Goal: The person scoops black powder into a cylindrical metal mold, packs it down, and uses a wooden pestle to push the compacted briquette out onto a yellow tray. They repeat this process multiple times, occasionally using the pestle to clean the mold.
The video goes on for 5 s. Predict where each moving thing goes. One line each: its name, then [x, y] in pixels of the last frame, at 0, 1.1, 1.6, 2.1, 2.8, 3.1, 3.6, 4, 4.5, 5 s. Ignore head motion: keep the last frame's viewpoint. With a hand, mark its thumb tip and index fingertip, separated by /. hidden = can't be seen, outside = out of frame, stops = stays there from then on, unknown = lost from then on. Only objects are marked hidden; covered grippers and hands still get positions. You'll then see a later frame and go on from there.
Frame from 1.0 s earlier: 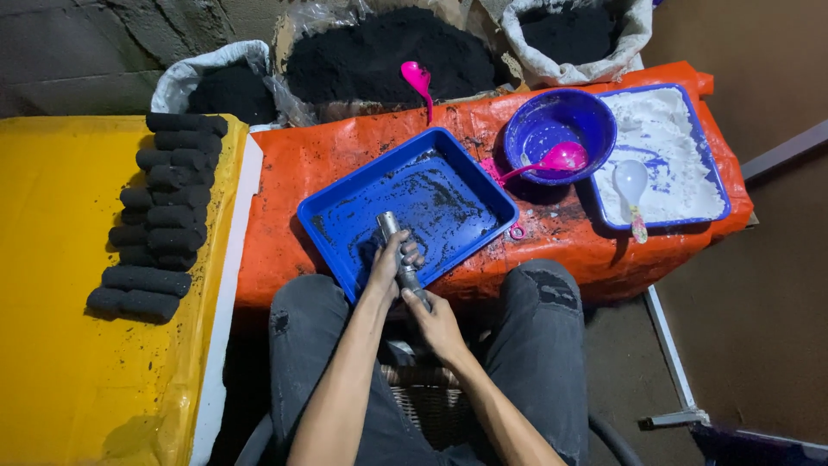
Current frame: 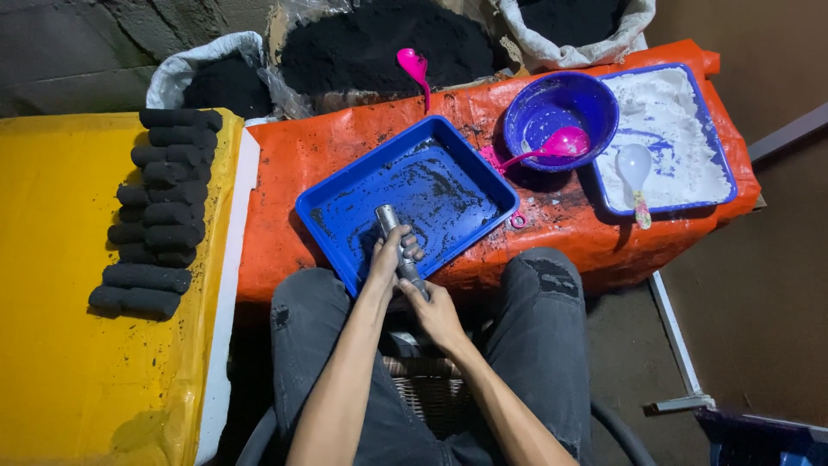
left hand: [411, 224]/[406, 234] [414, 226]/[408, 233] [407, 218]/[405, 228] [384, 206]/[387, 222] [405, 221]/[395, 234] [408, 219]/[397, 232] [411, 222]/[402, 234] stops
right hand: [403, 284]/[409, 307] [401, 281]/[411, 303] [401, 281]/[407, 300] [412, 299]/[427, 284] [402, 303]/[410, 309] [407, 302]/[417, 306] [410, 303]/[421, 307] [403, 301]/[411, 308] [413, 301]/[422, 306] [406, 302]/[412, 309]

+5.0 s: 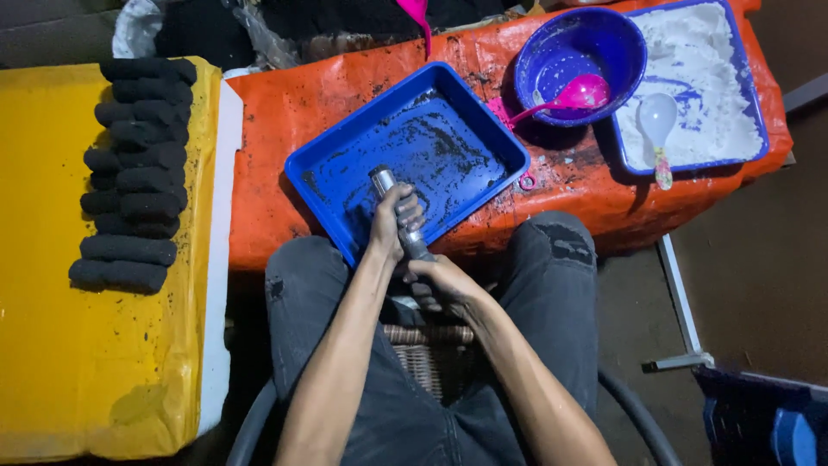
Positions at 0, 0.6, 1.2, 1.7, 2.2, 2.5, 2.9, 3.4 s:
cylindrical metal mold: [397, 208] [391, 209] [396, 211] [384, 213] [380, 201] [378, 202] [378, 206] [395, 195]
dark wooden pestle: [422, 256] [421, 252] [415, 258] [409, 258] [409, 247] [415, 246] [415, 251] [423, 237]
left hand: [414, 186]/[397, 202] [410, 188]/[399, 202] [411, 186]/[407, 204] [378, 168]/[350, 173] [370, 170]/[370, 167] [385, 167]/[384, 183] [387, 174]/[380, 189] [400, 177]/[395, 187]
right hand: [404, 274]/[410, 281] [406, 266]/[416, 271] [396, 274]/[404, 281] [390, 268]/[398, 273] [395, 264]/[404, 257] [408, 263]/[421, 248] [400, 265]/[413, 259] [406, 242]/[427, 237]

